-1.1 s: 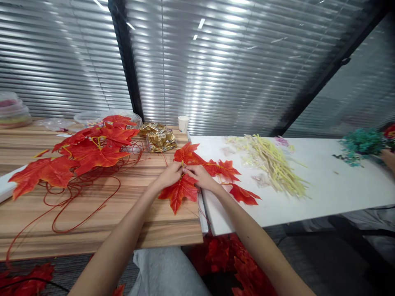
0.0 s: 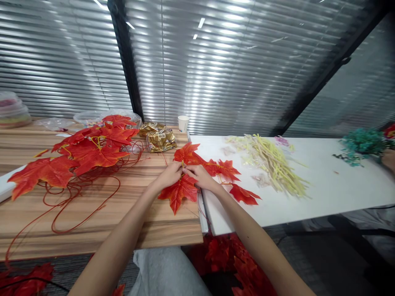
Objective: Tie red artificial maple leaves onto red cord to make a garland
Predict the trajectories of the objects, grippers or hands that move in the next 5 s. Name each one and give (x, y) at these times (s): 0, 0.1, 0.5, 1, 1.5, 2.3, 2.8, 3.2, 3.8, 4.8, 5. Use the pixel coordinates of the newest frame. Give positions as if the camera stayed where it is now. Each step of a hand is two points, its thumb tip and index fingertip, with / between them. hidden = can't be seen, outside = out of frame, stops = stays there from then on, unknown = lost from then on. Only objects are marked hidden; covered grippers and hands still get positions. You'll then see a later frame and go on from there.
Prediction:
left hand: (182, 169)/(182, 173) (182, 170)/(182, 173) (182, 169)/(182, 173) (182, 169)/(182, 174) (180, 169)/(182, 174) (181, 170)/(183, 174) (184, 165)/(183, 172) (186, 162)/(189, 163) (187, 161)/(186, 166) (185, 164)/(183, 170) (185, 165)/(184, 170)
right hand: (183, 170)/(186, 178) (183, 170)/(186, 178) (183, 170)/(186, 178) (184, 170)/(187, 179) (183, 171)/(188, 180) (183, 171)/(188, 179) (185, 167)/(190, 176) (188, 163)/(189, 172) (186, 167)/(189, 175) stops

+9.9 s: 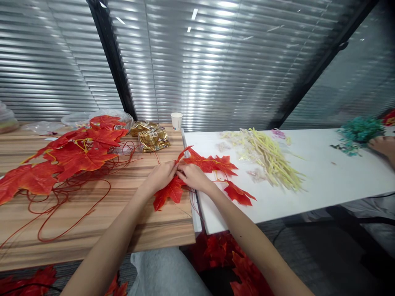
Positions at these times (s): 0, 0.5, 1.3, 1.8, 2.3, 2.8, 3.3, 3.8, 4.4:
left hand: (177, 166)/(176, 171) (177, 166)/(176, 171) (178, 167)/(176, 171) (176, 167)/(176, 171) (177, 167)/(175, 171) (177, 167)/(175, 172) (178, 163)/(178, 168) (178, 156)/(176, 158) (176, 153)/(171, 161)
right hand: (178, 172)/(178, 173) (178, 172)/(178, 173) (177, 172)/(178, 173) (178, 172)/(178, 173) (178, 172)/(178, 173) (178, 172)/(178, 174) (180, 168)/(179, 171) (178, 163)/(175, 168) (178, 162)/(175, 166)

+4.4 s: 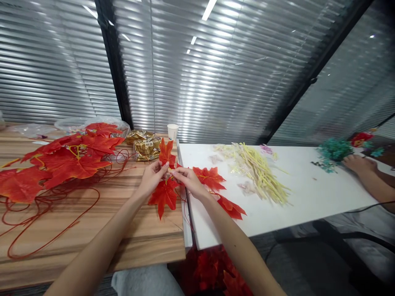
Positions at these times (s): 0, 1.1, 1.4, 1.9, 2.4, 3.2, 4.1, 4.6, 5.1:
left hand: (171, 164)/(165, 171) (180, 177)/(180, 171) (178, 173)/(177, 179) (173, 170)/(176, 173) (149, 159)/(155, 158) (172, 173)/(176, 171) (176, 182)/(173, 175) (175, 176)/(175, 176) (173, 173)/(172, 174)
right hand: (173, 172)/(170, 177) (179, 167)/(177, 169) (178, 169)/(176, 170) (179, 171)/(176, 173) (174, 168)/(174, 176) stops

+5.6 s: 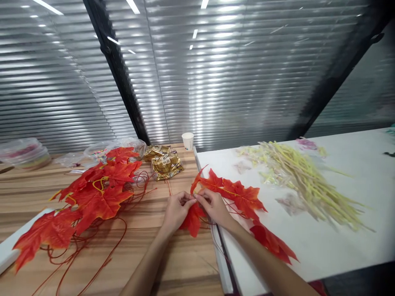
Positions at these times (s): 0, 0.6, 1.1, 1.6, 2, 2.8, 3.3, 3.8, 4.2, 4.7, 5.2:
red maple leaf garland on red cord: (226, 192) (224, 191) (230, 195) (231, 196) (232, 197) (236, 195) (251, 198) (282, 220) (261, 203) (252, 198) (241, 197)
left hand: (197, 200)/(195, 201) (191, 196)/(192, 200) (199, 197)/(197, 194) (204, 205)/(199, 191) (194, 208)/(192, 197) (205, 205)/(204, 197) (209, 221)/(209, 227) (214, 271)/(218, 261) (209, 230)/(208, 225) (190, 198)/(193, 196) (195, 201)/(194, 205)
right hand: (196, 196)/(196, 201) (195, 197)/(194, 200) (199, 195)/(199, 197) (201, 191)/(201, 193) (202, 190)/(202, 191) (205, 186)/(205, 189) (220, 175)/(220, 178) unknown

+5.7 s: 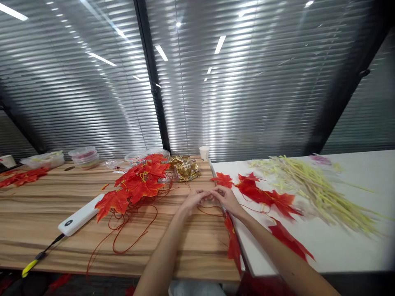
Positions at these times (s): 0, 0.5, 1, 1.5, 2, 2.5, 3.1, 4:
left hand: (211, 191)/(210, 199) (215, 194)/(214, 195) (180, 175)/(180, 175) (171, 183)/(167, 176) (177, 177)/(177, 170) (188, 179)/(192, 176) (185, 177)/(188, 175) (184, 178)/(188, 176)

